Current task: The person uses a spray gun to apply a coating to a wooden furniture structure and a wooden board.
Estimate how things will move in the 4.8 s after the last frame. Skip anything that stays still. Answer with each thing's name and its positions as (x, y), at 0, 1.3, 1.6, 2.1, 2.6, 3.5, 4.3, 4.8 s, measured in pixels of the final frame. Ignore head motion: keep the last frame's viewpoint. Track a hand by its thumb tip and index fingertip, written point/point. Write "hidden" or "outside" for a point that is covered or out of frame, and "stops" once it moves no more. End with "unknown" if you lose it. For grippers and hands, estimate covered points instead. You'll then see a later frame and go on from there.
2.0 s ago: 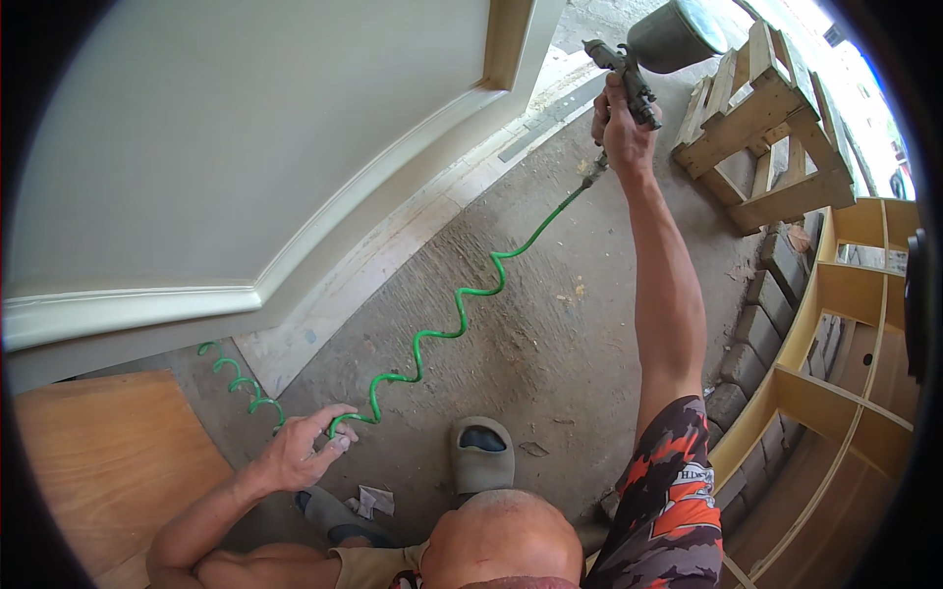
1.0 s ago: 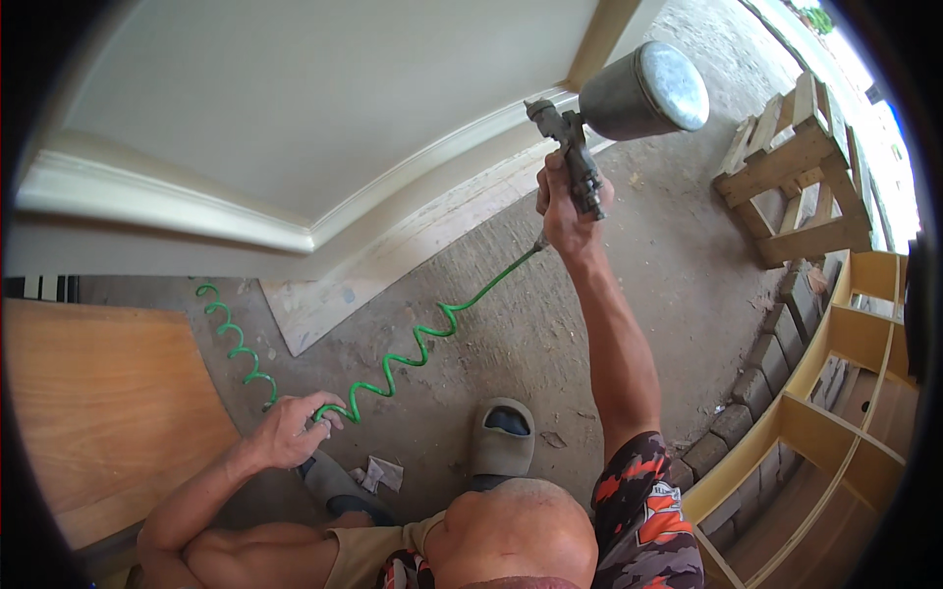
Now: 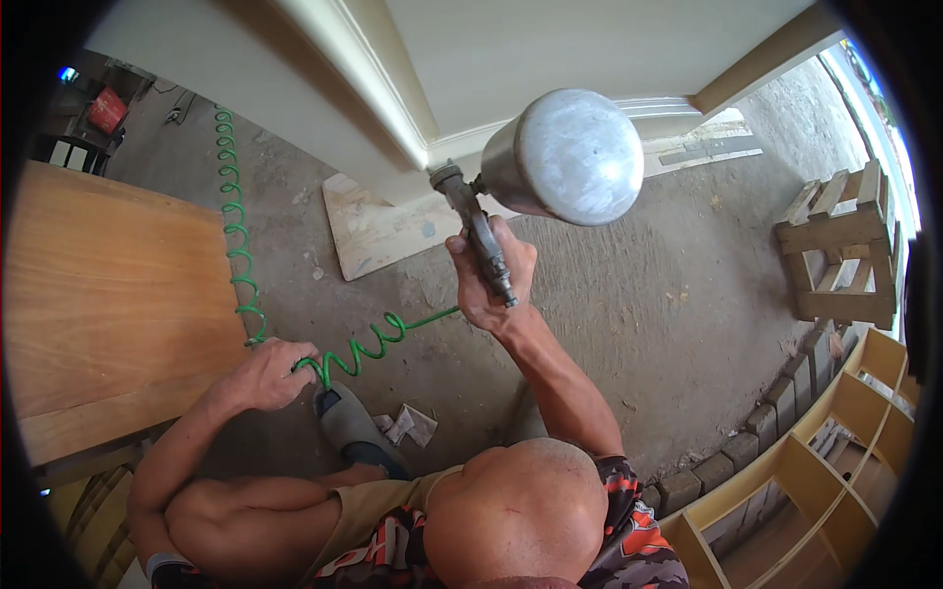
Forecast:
metal spray gun with paint cup: (501, 184) (530, 145) (527, 146) (519, 143) (509, 156) (500, 176) (664, 147) (743, 155)
green coiled air hose: (336, 361) (351, 358) (382, 360) (383, 352) (385, 355) (386, 362) (446, 330) (498, 312)
left hand: (311, 373)/(314, 368) (320, 370)/(327, 360) (346, 373)/(354, 364) (356, 364)/(361, 355) (355, 367)/(359, 359) (357, 371)/(360, 360) (367, 358)/(380, 343) (397, 353)/(417, 330)
right hand: (445, 239)/(469, 239) (481, 217)/(502, 224) (520, 225)/(535, 232) (505, 218)/(528, 221) (492, 224)/(511, 229) (486, 235)/(502, 235) (623, 170)/(628, 186) (711, 157)/(712, 169)

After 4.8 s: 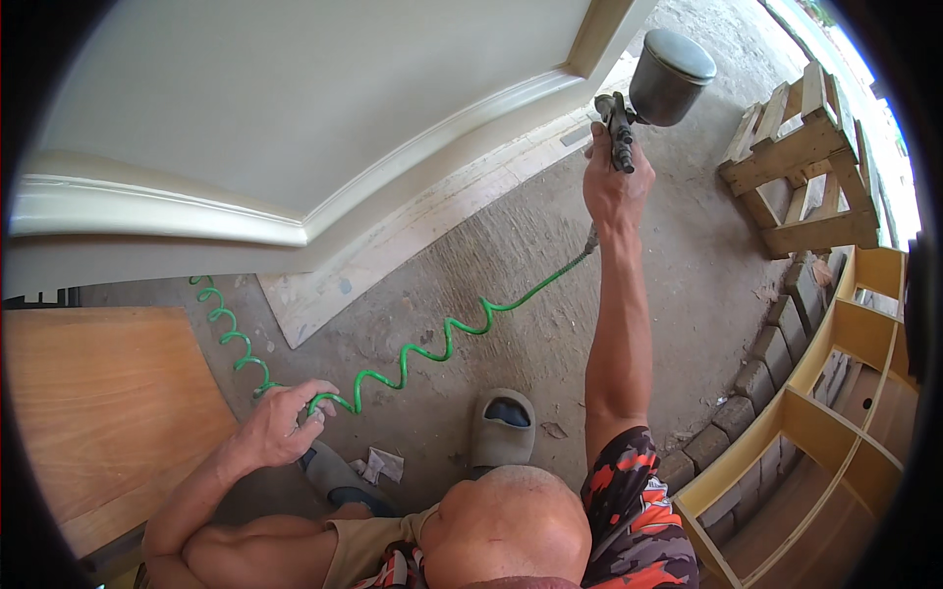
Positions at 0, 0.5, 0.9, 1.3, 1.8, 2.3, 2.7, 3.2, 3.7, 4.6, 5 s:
metal spray gun with paint cup: (637, 109) (620, 104) (679, 42) (686, 43) (636, 115) (651, 104) (538, 151) (373, 231) (444, 173) (650, 99) (610, 116)
green coiled air hose: (402, 359) (410, 363) (418, 349) (413, 345) (400, 369) (398, 355) (354, 400) (328, 426) (337, 412) (379, 350) (371, 355)
left hand: (318, 418)/(332, 394) (318, 423)/(335, 396) (319, 422)/(337, 393) (316, 421)/(335, 392) (320, 425)/(334, 400) (319, 418)/(333, 394) (320, 424)/(328, 406) (307, 438)/(312, 421) (310, 434)/(314, 417) (332, 403)/(341, 375) (327, 402)/(338, 376)
right hand: (596, 126)/(605, 137) (585, 126)/(596, 141) (631, 63)/(647, 88) (629, 70)/(643, 91) (603, 136)/(592, 147) (616, 118)/(601, 151) (495, 203)/(500, 214) (359, 299)/(382, 297) (417, 236)/(434, 240) (608, 121)/(600, 134) (565, 150)/(562, 160)

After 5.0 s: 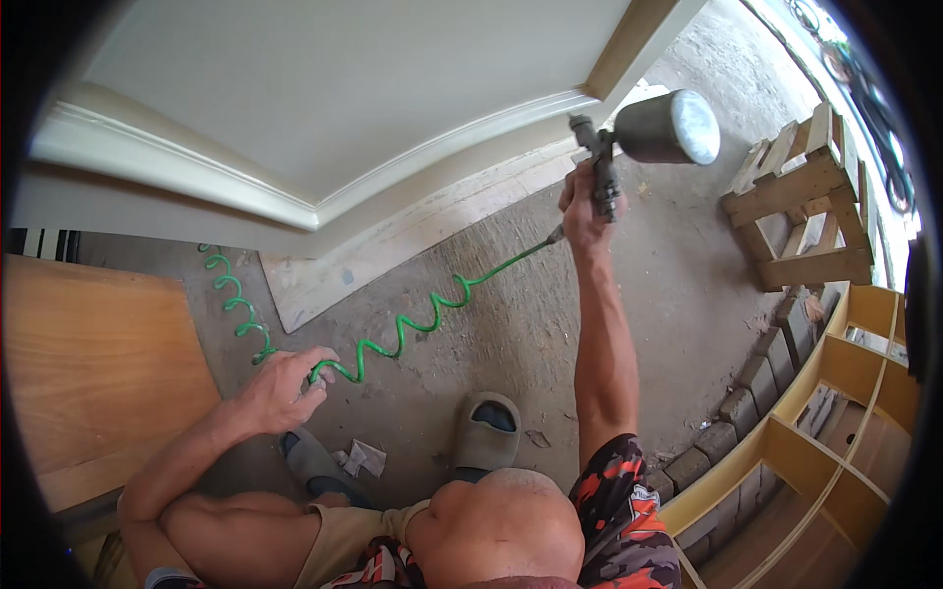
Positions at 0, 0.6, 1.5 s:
metal spray gun with paint cup: (622, 138) (422, 212) (559, 142)
green coiled air hose: (368, 345) (321, 387) (334, 370)
left hand: (320, 387)/(333, 362) (300, 406)/(304, 387) (300, 404)/(307, 381)
right hand: (575, 166)/(572, 176) (386, 266)/(402, 261) (510, 189)/(511, 203)

